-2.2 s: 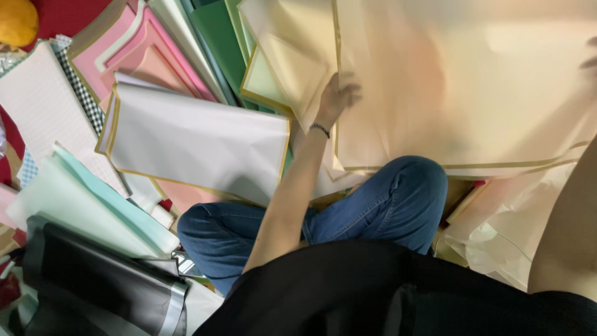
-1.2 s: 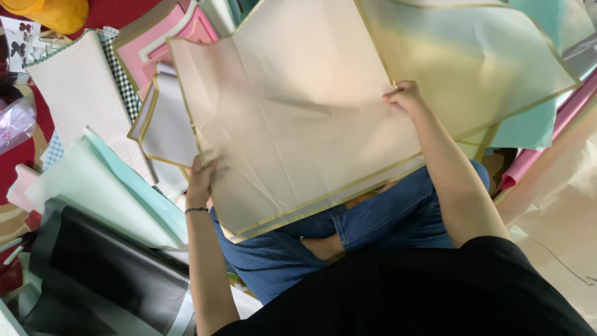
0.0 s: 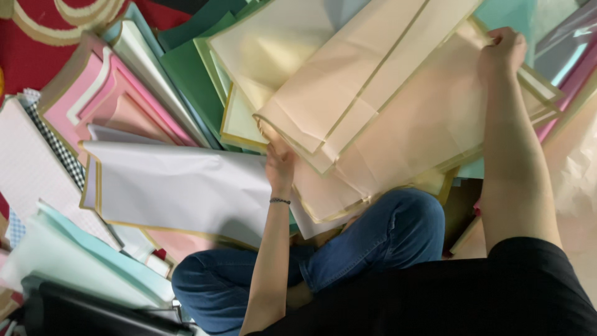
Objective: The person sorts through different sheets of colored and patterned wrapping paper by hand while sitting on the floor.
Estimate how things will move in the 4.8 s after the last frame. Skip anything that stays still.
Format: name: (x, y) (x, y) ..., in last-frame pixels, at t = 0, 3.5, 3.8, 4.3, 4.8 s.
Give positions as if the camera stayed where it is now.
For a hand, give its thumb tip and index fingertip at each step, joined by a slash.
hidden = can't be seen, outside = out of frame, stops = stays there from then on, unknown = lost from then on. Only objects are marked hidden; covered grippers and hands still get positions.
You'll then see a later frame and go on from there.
peach gold-edged wrapping paper: (382, 103) (272, 207) (231, 206) (236, 191) (249, 207)
left hand: (290, 154)/(277, 146) (165, 251)/(157, 226) (173, 268)/(154, 240) (186, 244)/(179, 229) (184, 251)/(174, 233)
right hand: (505, 55)/(487, 31) (395, 125)/(390, 92) (322, 163)/(330, 151) (322, 177)/(338, 160) (329, 192)/(331, 178)

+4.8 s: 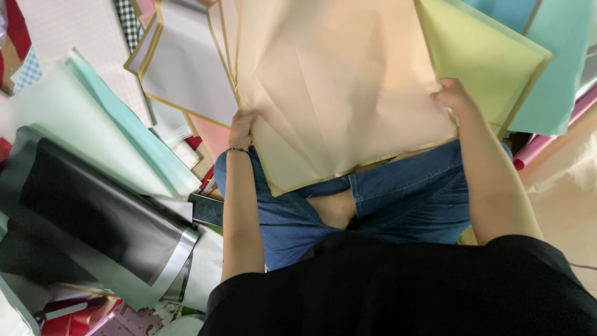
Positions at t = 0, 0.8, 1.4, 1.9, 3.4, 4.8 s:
peach gold-edged wrapping paper: (340, 84) (309, 82) (293, 78) (291, 84) (264, 95) (336, 63)
yellow gold-edged wrapping paper: (480, 65) (480, 65) (480, 65) (480, 65) (446, 41) (550, 112)
left hand: (267, 104)/(252, 92) (265, 110)/(261, 95) (216, 84)/(233, 87) (274, 112)/(263, 109) (281, 113)/(273, 104) (399, 36)/(392, 18)
right hand: (416, 95)/(419, 83) (371, 69)/(356, 58) (249, 139)/(244, 120) (345, 128)/(361, 119) (494, 102)/(499, 94) (456, 127)/(476, 109)

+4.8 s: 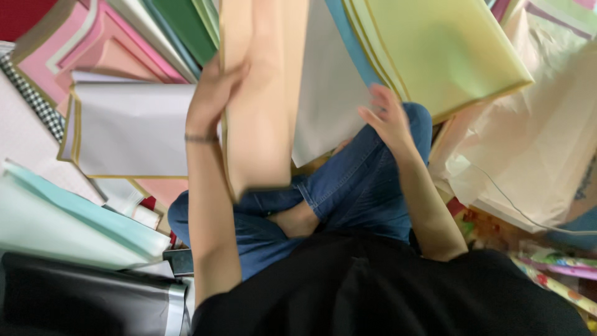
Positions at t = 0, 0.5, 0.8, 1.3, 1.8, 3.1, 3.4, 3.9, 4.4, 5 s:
peach gold-edged wrapping paper: (261, 84) (341, 29) (404, 20) (395, 33) stops
plain grey wrapping paper: (326, 89) (326, 89) (283, 41) (284, 49) (245, 32) (140, 160) (137, 162) (155, 151) (164, 147) (163, 145)
lavender gold-edged wrapping paper: (140, 129) (140, 129) (140, 129) (140, 129) (140, 129) (140, 129) (140, 129) (140, 129) (101, 135) (89, 141)
left hand: (252, 68)/(249, 50) outside (268, 70)/(255, 58) (264, 63)/(239, 52) (247, 31)/(236, 22) (169, 168)/(170, 190) (165, 171)/(169, 190) (179, 165)/(186, 181) (187, 169)/(184, 173) (191, 162)/(190, 169)
right hand: (362, 115)/(375, 93) (373, 26)/(377, 17) (411, 46)/(417, 38) (336, 106)/(346, 95) (301, 106)/(285, 83) (209, 109)/(207, 95) (210, 101)/(204, 89) (230, 93)/(230, 79) (257, 93)/(244, 83) (221, 102)/(233, 85)

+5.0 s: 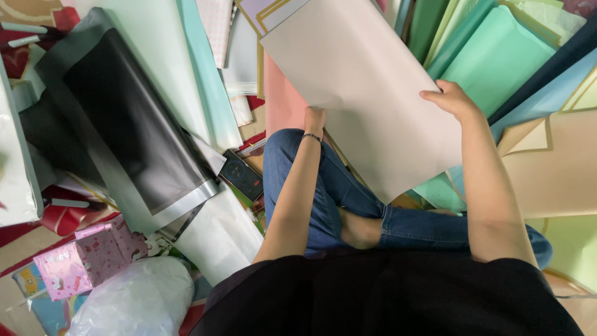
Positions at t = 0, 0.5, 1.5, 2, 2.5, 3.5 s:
plain grey wrapping paper: (364, 93) (374, 91) (435, 55) (393, 33) (364, 32) (361, 31)
lavender gold-edged wrapping paper: (272, 13) outside outside outside (490, 6) outside
left hand: (332, 110)/(320, 111) (338, 92)/(323, 80) outside outside outside outside
right hand: (418, 95)/(432, 88) (433, 93)/(440, 77) (468, 89)/(468, 82) (355, 79)/(355, 82) (343, 87)/(332, 97) (371, 76)/(380, 75)

